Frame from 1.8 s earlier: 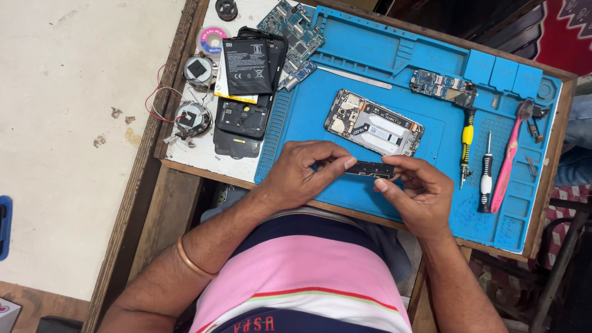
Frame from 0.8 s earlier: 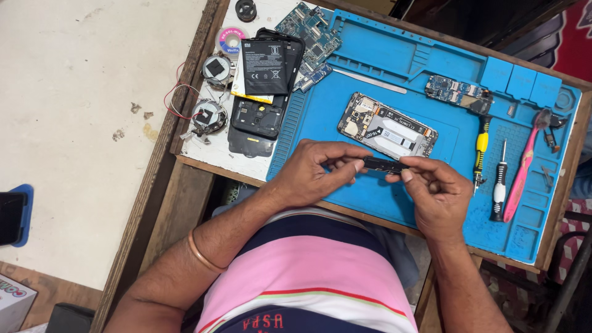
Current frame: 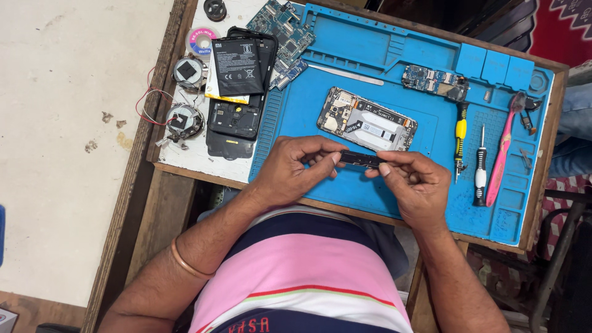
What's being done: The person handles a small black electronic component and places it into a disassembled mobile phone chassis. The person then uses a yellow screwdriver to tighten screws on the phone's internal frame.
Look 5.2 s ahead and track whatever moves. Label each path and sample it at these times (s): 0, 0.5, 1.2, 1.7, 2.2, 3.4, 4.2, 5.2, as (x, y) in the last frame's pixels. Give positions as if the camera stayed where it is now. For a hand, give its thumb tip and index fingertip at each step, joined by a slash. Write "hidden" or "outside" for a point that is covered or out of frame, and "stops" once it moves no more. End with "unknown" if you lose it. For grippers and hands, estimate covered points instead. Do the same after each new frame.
small black speaker module: (361, 159) (360, 160) (360, 159) (360, 159) (348, 163) (349, 165) (349, 165) (361, 158)
left hand: (335, 157)/(344, 151) (335, 158)/(344, 152) (335, 158)/(343, 151) (341, 163)/(346, 148) (343, 172)/(345, 159) (343, 172)/(345, 161) (344, 172)/(346, 161) (339, 158)/(344, 153)
right hand: (384, 167)/(381, 154) (383, 167)/(381, 153) (382, 168)/(380, 154) (379, 171)/(378, 154) (369, 175)/(367, 159) (368, 177)/(366, 161) (367, 177)/(367, 162) (382, 168)/(384, 155)

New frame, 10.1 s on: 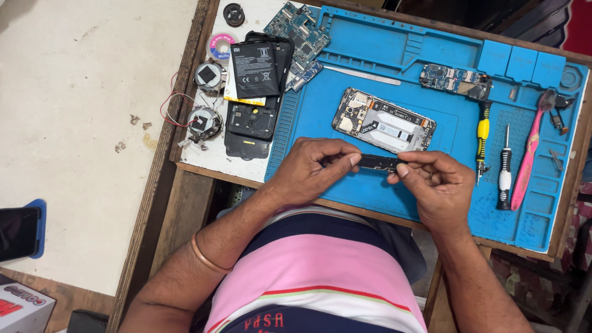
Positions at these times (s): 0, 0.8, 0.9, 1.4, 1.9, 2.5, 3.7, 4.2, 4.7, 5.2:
small black speaker module: (378, 163) (379, 164) (379, 164) (379, 164) (386, 176) (379, 170) (364, 187) (433, 138) (421, 148) (416, 165)
opened phone chassis: (384, 123) (384, 123) (384, 123) (384, 123) (384, 123) (384, 123) (384, 123) (389, 128) (385, 131) (381, 144)
left hand: (356, 160)/(360, 159) (357, 159)/(360, 160) (357, 160)/(359, 161) (356, 160)/(358, 161) (364, 188)/(364, 171) (359, 181)/(360, 174) (358, 198)/(358, 191) (374, 153)/(375, 110) (379, 161)/(374, 108) (363, 172)/(372, 115)
right hand: (402, 169)/(402, 157) (404, 169)/(400, 158) (403, 169)/(399, 158) (402, 170)/(399, 158) (401, 177)/(403, 169) (400, 175)/(409, 164) (358, 214)/(375, 185) (421, 164)/(456, 110) (408, 172)/(434, 126) (417, 182)/(440, 139)

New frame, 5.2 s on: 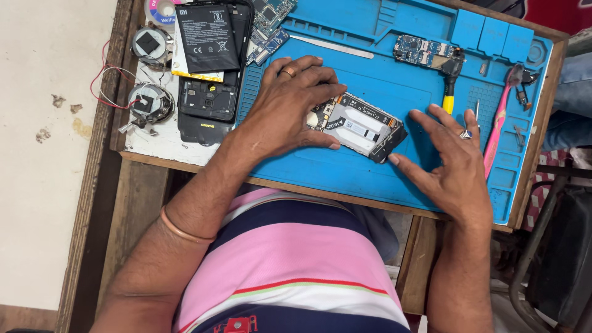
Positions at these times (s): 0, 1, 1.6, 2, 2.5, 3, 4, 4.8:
small black speaker module: (388, 144) (406, 150) (385, 153) (484, 154) (441, 152) (375, 171) (383, 154) (404, 148)
opened phone chassis: (353, 124) (347, 134) (347, 135) (347, 134) (347, 136) (340, 124) (342, 128) (348, 132)
left hand: (334, 155)/(342, 91) (325, 161)/(336, 103) (326, 162)/(336, 104) (326, 162)/(335, 105) (326, 163)/(336, 105) (374, 166)/(374, 163) (361, 184)/(364, 165) (348, 171)/(345, 140)
right hand: (390, 162)/(413, 116) (388, 181)/(428, 115) (369, 186)/(406, 117) (548, 177)/(470, 147) (467, 185)/(451, 138) (365, 194)/(390, 149) (396, 170)/(375, 146) (389, 173)/(417, 117)

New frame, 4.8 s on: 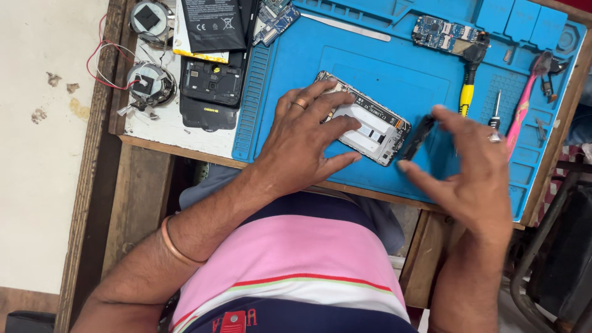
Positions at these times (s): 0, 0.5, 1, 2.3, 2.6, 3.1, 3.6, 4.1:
small black speaker module: (418, 138) (429, 134) (398, 141) (395, 140) stops
left hand: (356, 160)/(355, 127) (360, 156)/(358, 115) stops
right hand: (400, 163)/(436, 105) (409, 164)/(449, 116) (386, 170)/(412, 125) (391, 166)/(406, 133) (390, 164)/(404, 130) (397, 156)/(406, 131) (389, 166)/(402, 129) (387, 160)/(400, 129)

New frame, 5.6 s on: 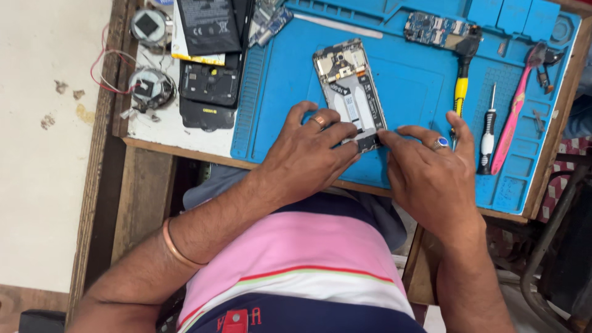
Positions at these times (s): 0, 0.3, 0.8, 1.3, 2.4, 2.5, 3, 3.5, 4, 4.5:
small black speaker module: (366, 142) (367, 143) (371, 139) (371, 144) (376, 136) (377, 135) (371, 138) (374, 149) (398, 132) (400, 128)
opened phone chassis: (351, 95) (350, 99) (352, 95) (355, 100) (361, 95) (361, 93) (355, 96) (361, 105) (361, 103) (367, 97)
left hand: (355, 160)/(350, 148) (354, 163)/(353, 148) (355, 158)/(353, 145) (354, 164)/(355, 149) (348, 163)/(356, 142) (342, 163)/(355, 139) (337, 161)/(348, 141) (348, 184)/(336, 171) (347, 182)/(330, 172) (281, 119)/(276, 113)
right hand: (394, 152)/(384, 135) (393, 157)/(385, 123) (396, 149)/(396, 119) (395, 160)/(392, 137) (366, 171)/(365, 147) (364, 176)/(365, 146) (353, 165)/(359, 148) (355, 159)/(402, 112) (380, 153)/(410, 99) (378, 145)/(414, 93)

